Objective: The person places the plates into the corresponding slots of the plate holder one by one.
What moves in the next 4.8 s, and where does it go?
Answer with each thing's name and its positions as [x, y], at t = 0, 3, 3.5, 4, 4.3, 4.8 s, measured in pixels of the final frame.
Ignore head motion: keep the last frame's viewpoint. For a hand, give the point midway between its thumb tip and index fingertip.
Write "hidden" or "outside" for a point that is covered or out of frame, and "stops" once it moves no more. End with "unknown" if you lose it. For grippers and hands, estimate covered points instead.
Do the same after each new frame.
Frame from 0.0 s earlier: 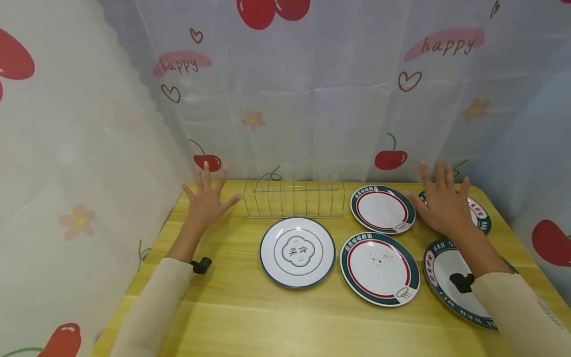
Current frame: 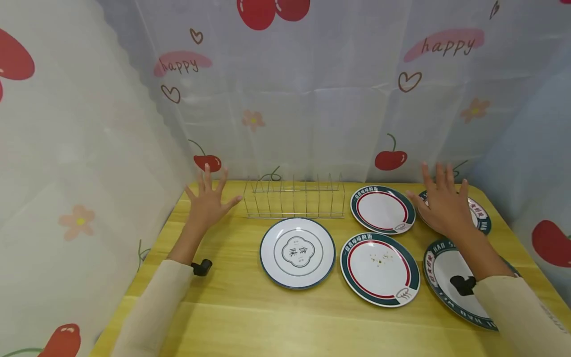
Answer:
large green-rimmed lettered plate: [468, 282] hidden hidden [450, 248] [412, 231] [365, 206]
left hand: [236, 184] [252, 210] stops

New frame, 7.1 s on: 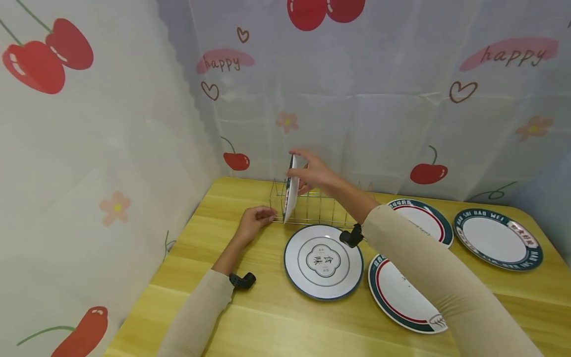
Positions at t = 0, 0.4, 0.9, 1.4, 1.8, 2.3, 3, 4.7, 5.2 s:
right hand: [289, 162] [289, 160] [291, 160] [310, 177] [339, 192] [388, 196] [482, 187] [554, 249] unknown

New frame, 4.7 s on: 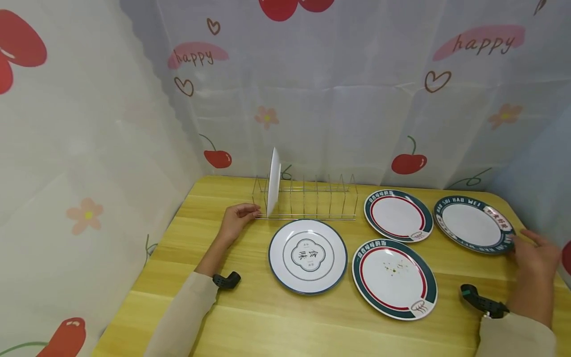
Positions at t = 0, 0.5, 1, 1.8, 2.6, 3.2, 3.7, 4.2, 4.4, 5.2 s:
smaller green-rimmed lettered plate: [474, 224] [476, 225] [478, 226] [495, 201] [453, 185] [425, 184] [385, 191] [352, 191] [341, 187] [301, 171]

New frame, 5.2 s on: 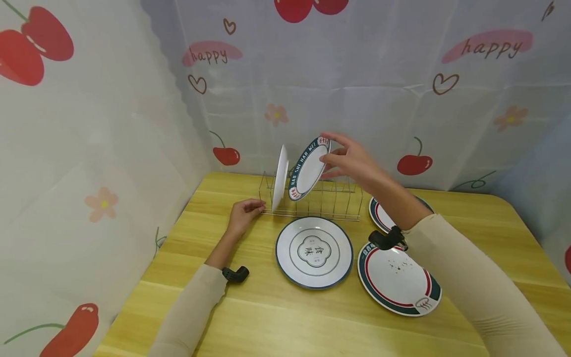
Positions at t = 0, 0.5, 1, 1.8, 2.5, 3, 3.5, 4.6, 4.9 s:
smaller green-rimmed lettered plate: [310, 169] [298, 172] [293, 181] stops
right hand: [323, 146] [307, 151] [296, 161] [318, 162] [386, 193] [416, 229] [432, 262] [420, 264] [418, 259]

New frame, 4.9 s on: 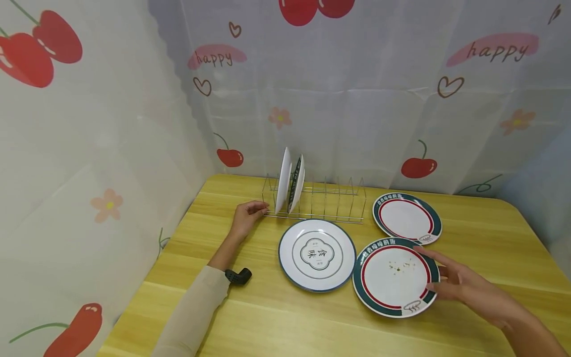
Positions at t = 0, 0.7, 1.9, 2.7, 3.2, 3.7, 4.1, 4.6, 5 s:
speckled plate with green rim and red ring: [396, 277] [387, 261] [351, 192] [319, 176] [309, 181] stops
right hand: [422, 263] [411, 234] [373, 165] [329, 152] [314, 161] [312, 166] [322, 167] [356, 175] [382, 184]

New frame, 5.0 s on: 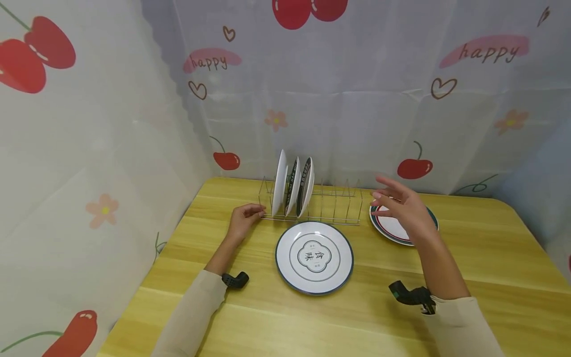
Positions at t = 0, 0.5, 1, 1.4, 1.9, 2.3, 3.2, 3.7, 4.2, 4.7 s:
clean plate with green rim and red ring: [401, 221] [401, 221] [401, 221] [401, 221] [401, 221] [401, 221] [408, 217] [409, 214] [418, 205] [427, 192]
right hand: [377, 185] [403, 188] [428, 192] [443, 199] [451, 213] [442, 219] [433, 226] [434, 214] [443, 203] [456, 191]

